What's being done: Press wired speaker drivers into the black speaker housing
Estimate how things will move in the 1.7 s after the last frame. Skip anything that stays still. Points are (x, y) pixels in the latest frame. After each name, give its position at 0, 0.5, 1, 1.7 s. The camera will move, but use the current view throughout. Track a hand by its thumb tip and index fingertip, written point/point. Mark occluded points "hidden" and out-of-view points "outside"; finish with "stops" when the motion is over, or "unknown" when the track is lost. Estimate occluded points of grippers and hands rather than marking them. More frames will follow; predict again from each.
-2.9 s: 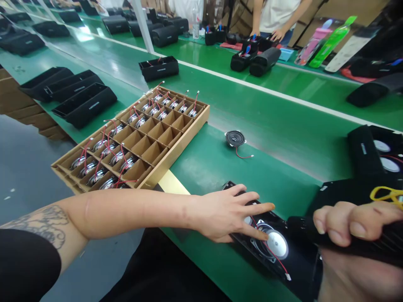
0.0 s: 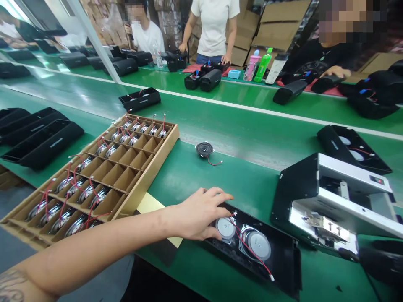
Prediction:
black electric screwdriver with yellow cord: hidden (320, 205) (297, 198) (298, 196)
black speaker housing with two wired drivers: (252, 243) (248, 242) (243, 242) (243, 241)

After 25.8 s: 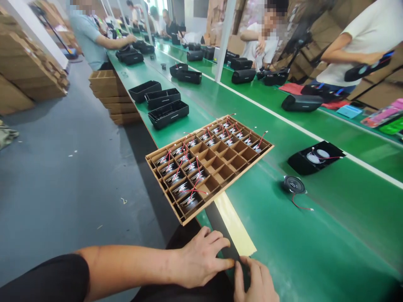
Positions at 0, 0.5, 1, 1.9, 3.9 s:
left hand: (221, 268)/(234, 262) (222, 267)/(233, 261) (223, 269)/(235, 259) (220, 255)/(227, 230) (206, 215)/(212, 208)

